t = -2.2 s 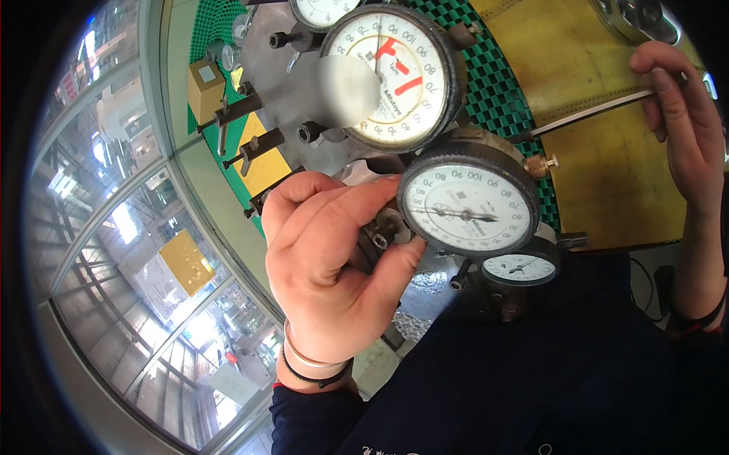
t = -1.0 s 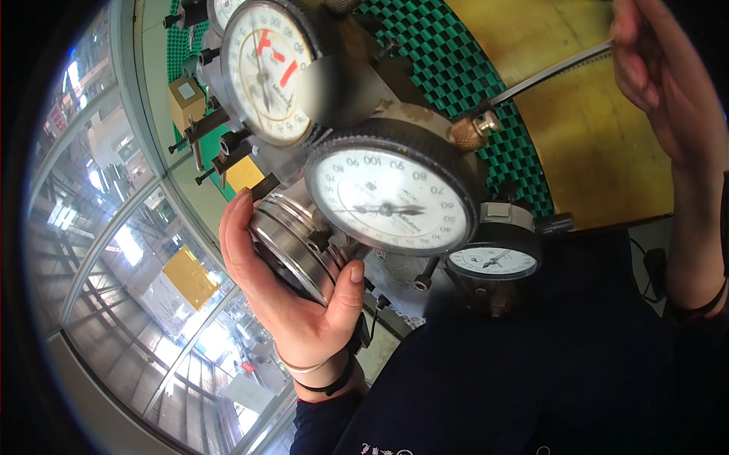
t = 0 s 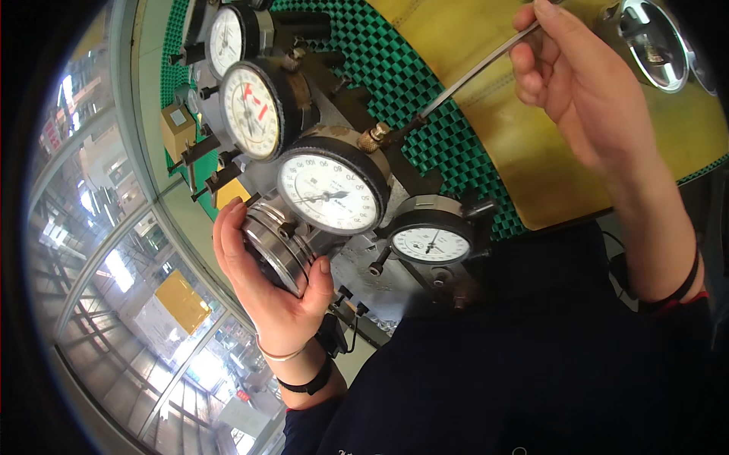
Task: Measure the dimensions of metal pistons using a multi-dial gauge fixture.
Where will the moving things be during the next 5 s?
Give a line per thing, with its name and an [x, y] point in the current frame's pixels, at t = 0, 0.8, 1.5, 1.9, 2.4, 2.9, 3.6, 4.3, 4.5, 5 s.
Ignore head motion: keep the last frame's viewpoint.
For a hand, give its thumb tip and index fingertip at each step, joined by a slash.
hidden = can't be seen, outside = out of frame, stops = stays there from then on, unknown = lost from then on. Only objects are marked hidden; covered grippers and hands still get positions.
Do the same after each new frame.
grooved metal piston: [281, 241] [288, 242] [286, 240] [251, 207] [240, 205] [246, 187] [246, 187] [246, 187] [246, 187] hidden
L-shaped hex key: [481, 67] [429, 118] [433, 116] [472, 64] [383, 75] [435, 116] [374, 69] [458, 141] [458, 141] [452, 140]
dial gauge with red markings: [255, 110] [255, 110] [255, 110] [255, 110] [255, 110] [284, 146] [284, 146] [268, 171] [271, 167] [269, 163]
left hand: [324, 258]/[233, 210] [321, 255]/[237, 207] [315, 268]/[233, 211] [278, 234]/[204, 173] [271, 232]/[198, 178] [287, 184]/[251, 140] [288, 180]/[252, 142] [269, 217]/[212, 173] [266, 209]/[219, 172] [277, 197]/[233, 160]
right hand: outside/[524, 16] [442, 119]/[440, 124] [437, 124]/[473, 125] [463, 55]/[478, 84] [378, 63]/[391, 92] [361, 72]/[381, 108] [357, 79]/[380, 75] [324, 128]/[366, 126] [320, 127]/[360, 129] [319, 126]/[355, 131]

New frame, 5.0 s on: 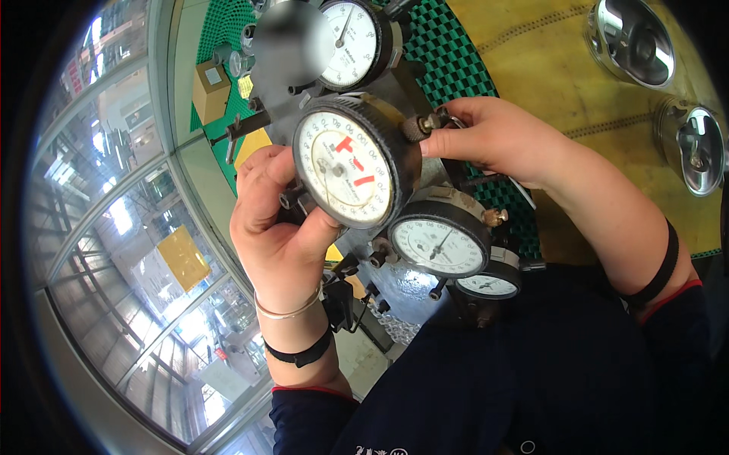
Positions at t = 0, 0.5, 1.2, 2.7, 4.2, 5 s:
L-shaped hex key: [518, 189] [542, 165] hidden [505, 86] [515, 83] hidden
dial gauge with red markings: [346, 166] [354, 167] [359, 166] [352, 171] [333, 182] [333, 182]
left hand: [348, 202]/[307, 154] [348, 205]/[310, 160] [348, 202]/[313, 156] [344, 205]/[312, 165] [330, 234]/[257, 171] [334, 231]/[237, 170]
right hand: [411, 147]/[426, 148] [462, 98]/[465, 112] [570, 97]/[566, 83] [576, 14]/[552, 61] [596, 34]/[562, 68] [588, 116]/[557, 127]

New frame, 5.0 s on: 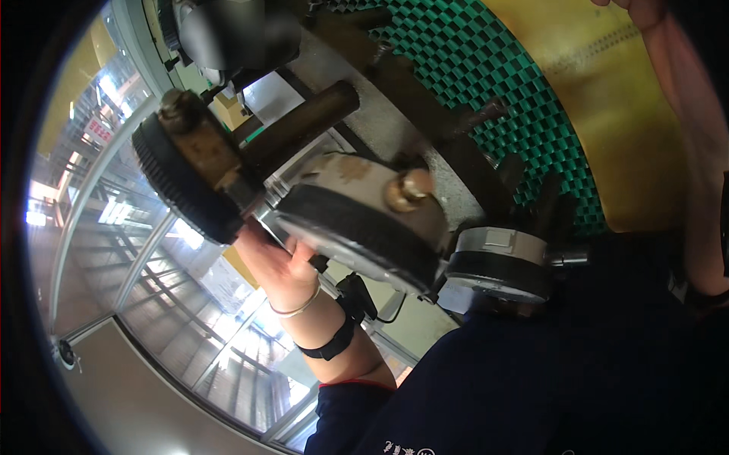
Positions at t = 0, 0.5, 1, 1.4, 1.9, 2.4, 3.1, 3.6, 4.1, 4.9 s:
L-shaped hex key: hidden hidden [505, 8] outside outside outside outside outside outside outside
dial gauge with red markings: [188, 171] [188, 171] [188, 171] [188, 171] [312, 133] [303, 127] [303, 134] [312, 137] [320, 137] [334, 136]
left hand: [316, 227]/[231, 183] [312, 243]/[219, 186] [309, 254]/[214, 199] [321, 215]/[241, 176] [326, 187]/[272, 150] [326, 185]/[278, 143] [330, 187]/[286, 143] [328, 191]/[283, 145] stops
right hand: [605, 14]/[571, 38] [601, 35]/[567, 52] outside/[561, 14] unknown

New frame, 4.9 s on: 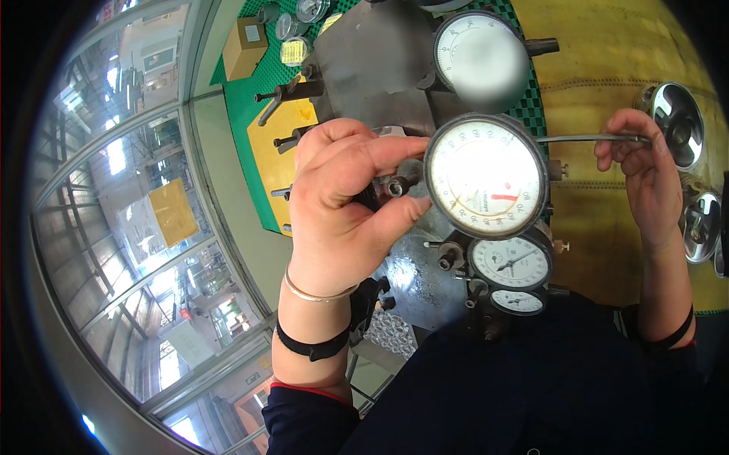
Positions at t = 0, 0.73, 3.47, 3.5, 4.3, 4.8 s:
grooved metal piston: [374, 188] [374, 188] [362, 184] [366, 179] [355, 194] [352, 192]
L-shaped hex key: [592, 138] [597, 134] [294, 228] [304, 223] [357, 156] [361, 157]
dial gauge with red markings: [484, 176] [461, 171] hidden hidden hidden hidden
left hand: [415, 204]/[416, 148] [438, 209]/[369, 88] [302, 242]/[302, 227] [311, 232]/[313, 219] [348, 158]/[362, 149] [352, 160]/[365, 152]
right hand: [660, 130]/[610, 125] [654, 118]/[619, 116] [343, 202]/[327, 110] [350, 203]/[339, 107] [382, 237]/[310, 162] [385, 227]/[304, 164]

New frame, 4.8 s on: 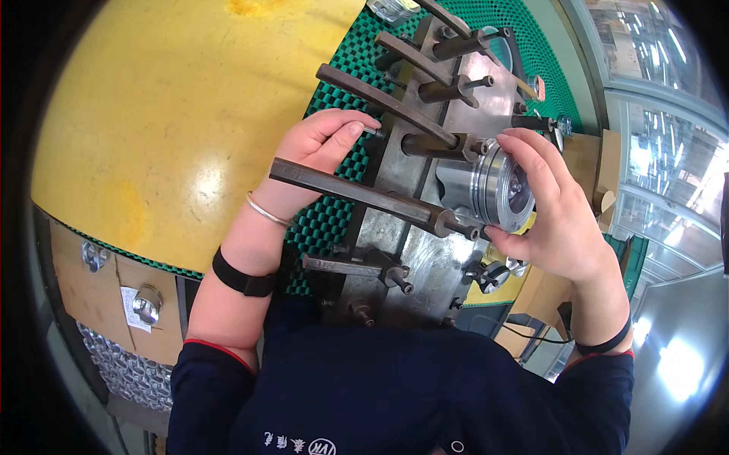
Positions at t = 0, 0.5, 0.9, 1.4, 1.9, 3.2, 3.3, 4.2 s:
L-shaped hex key: [367, 130] [368, 129] [368, 131] [333, 116] [367, 103] [394, 108] [395, 108] [305, 125]
long dark steel bar on a post: [385, 102] [385, 102] [373, 96] [371, 107] stops
left hand: [356, 125]/[370, 127] [360, 126]/[370, 133] [361, 121]/[342, 158] [351, 124]/[352, 140] [375, 138]/[371, 135] [395, 160]/[402, 137] [395, 161]/[402, 137] [263, 109]/[269, 93]
right hand: [502, 226]/[505, 142] [505, 229]/[502, 141] [444, 138]/[440, 129] [449, 160]/[443, 147] [475, 173]/[453, 161] [439, 169]/[427, 160] [435, 170]/[425, 161] [396, 177]/[403, 171]

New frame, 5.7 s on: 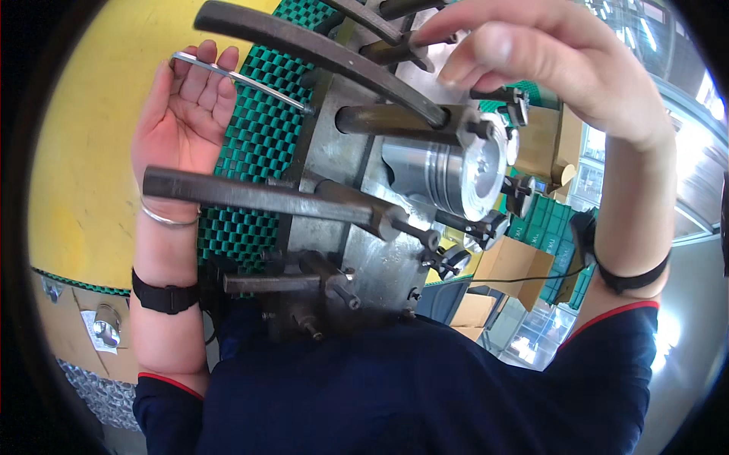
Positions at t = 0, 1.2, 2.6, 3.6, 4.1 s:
grooved metal piston: [447, 168] [431, 193] [434, 197] [463, 158] [464, 156]
L-shaped hex key: [237, 77] [321, 62] [316, 64] [249, 88] [252, 82]
left hand: [163, 71]/[185, 56] [182, 25]/[214, 15] [162, 42]/[197, 24] [272, 110]/[253, 132] [257, 79]/[261, 116]
right hand: [455, 78]/[437, 49] [460, 190]/[510, 85] [455, 189]/[509, 86] [434, 188]/[485, 89] [436, 191]/[487, 90]

